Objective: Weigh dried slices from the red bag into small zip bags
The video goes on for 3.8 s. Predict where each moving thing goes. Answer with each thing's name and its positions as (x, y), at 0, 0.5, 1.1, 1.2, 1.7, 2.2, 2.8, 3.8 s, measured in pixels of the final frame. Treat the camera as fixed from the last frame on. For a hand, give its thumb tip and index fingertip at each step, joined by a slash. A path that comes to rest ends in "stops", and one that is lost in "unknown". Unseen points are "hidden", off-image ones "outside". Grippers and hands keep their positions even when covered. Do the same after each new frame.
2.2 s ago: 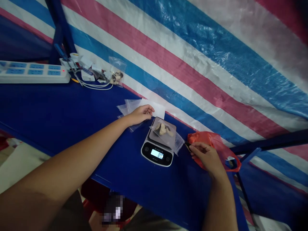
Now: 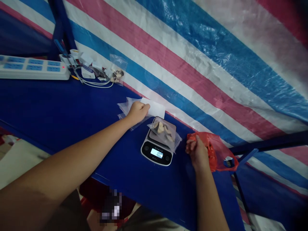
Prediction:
left hand: (148, 106)/(145, 115) (151, 106)/(144, 110) (152, 103)/(139, 109) (152, 103)/(139, 109) (145, 107)/(148, 108) (145, 111)/(144, 114) (148, 111)/(147, 116) (146, 113)/(145, 116)
right hand: (194, 135)/(193, 148) (193, 135)/(193, 146) (194, 140)/(206, 151) (194, 140)/(205, 150) (201, 143)/(207, 152) (196, 144)/(202, 148) (194, 147)/(199, 146) (199, 143)/(206, 152)

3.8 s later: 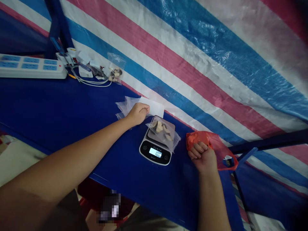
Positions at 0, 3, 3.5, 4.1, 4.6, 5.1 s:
right hand: (199, 143)/(205, 151) (189, 134)/(186, 140) (188, 134)/(185, 140) (186, 135)/(185, 135) (184, 136)/(183, 135) (183, 135)/(182, 135)

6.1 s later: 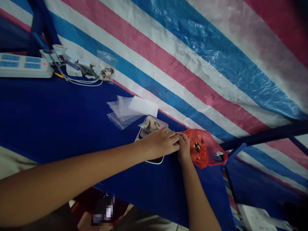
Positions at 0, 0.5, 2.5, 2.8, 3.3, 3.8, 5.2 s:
clear zip bag of dried slices: (154, 128) (153, 105) (105, 72) stops
clear zip bag: hidden hidden hidden (127, 106) (158, 131) (164, 129) (153, 132)
left hand: (173, 144)/(174, 145) (145, 89)/(146, 88) (91, 139)/(101, 140) (125, 105)/(122, 97) (168, 120)/(178, 120) (172, 139)/(182, 136) (168, 151)/(181, 126)
right hand: (177, 135)/(176, 134) (176, 134)/(176, 134) (175, 134)/(175, 134) (176, 134)/(175, 134) (185, 132)/(180, 134) (174, 135)/(173, 138) (175, 137)/(171, 135)

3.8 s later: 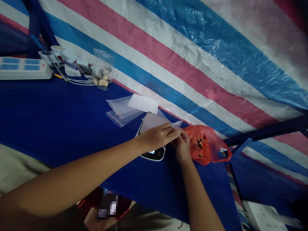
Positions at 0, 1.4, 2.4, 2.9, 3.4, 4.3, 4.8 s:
clear zip bag: (164, 126) (152, 129) (169, 135) (171, 136) (171, 136) (151, 129) (150, 130)
left hand: (171, 136)/(182, 132) (168, 147)/(181, 122) (161, 144)/(179, 123) (158, 142)/(176, 121) (166, 150)/(179, 125) (168, 145)/(179, 128) (168, 143)/(176, 128)
right hand: (174, 131)/(174, 134) (175, 133)/(171, 131) (179, 130)/(178, 133) (180, 130)/(175, 134) (185, 130)/(181, 134) (190, 133)/(182, 132) (199, 140)/(201, 135)

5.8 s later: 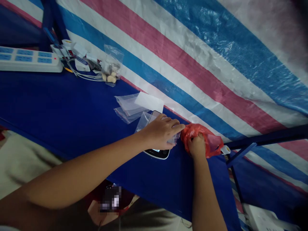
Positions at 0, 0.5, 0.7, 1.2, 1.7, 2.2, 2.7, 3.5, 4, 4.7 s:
handful of dried slices: hidden hidden hidden (209, 139) (195, 136) (183, 134) (180, 136) (182, 132) (183, 131) (171, 129)
left hand: (175, 142)/(183, 128) (175, 142)/(183, 129) (175, 141)/(183, 128) (175, 142)/(185, 128) (176, 144)/(192, 126) (175, 139)/(187, 123) (174, 138)/(187, 124) (174, 142)/(187, 124) (175, 141)/(187, 123) (178, 140)/(191, 111)
right hand: (189, 136)/(192, 130) (189, 136)/(191, 131) (192, 135)/(196, 130) (205, 133)/(204, 136) (181, 134)/(181, 136) (174, 132)/(172, 137) (172, 137)/(171, 139) (175, 130)/(173, 135) (175, 129)/(172, 126) (176, 126)/(170, 130)

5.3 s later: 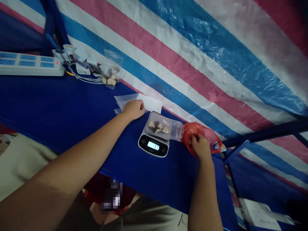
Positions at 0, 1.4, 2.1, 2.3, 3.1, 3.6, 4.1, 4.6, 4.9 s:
clear zip bag: (165, 127) (165, 127) (165, 127) (165, 127) (165, 127) (166, 124) (171, 121) (163, 127) (163, 127)
handful of dried slices: (158, 127) (158, 127) (158, 127) (158, 127) (158, 127) (161, 121) (166, 120) (158, 125) (158, 125)
few pale dried slices: hidden hidden hidden hidden (199, 144) (187, 142) (192, 143) stops
left hand: (144, 109)/(143, 108) (143, 107)/(142, 107) (143, 108)/(142, 107) (143, 108)/(142, 107) (147, 103)/(144, 107) (154, 104)/(149, 112) (148, 99)/(146, 107) (146, 98)/(143, 106) (145, 97)/(142, 105)
right hand: (193, 135)/(192, 135) (196, 135)/(196, 133) (194, 138)/(199, 132) (195, 137)/(202, 132) (204, 127)/(198, 134) (186, 124)/(186, 132) (195, 123)/(194, 136) (201, 124)/(192, 131) (198, 126)/(189, 134)

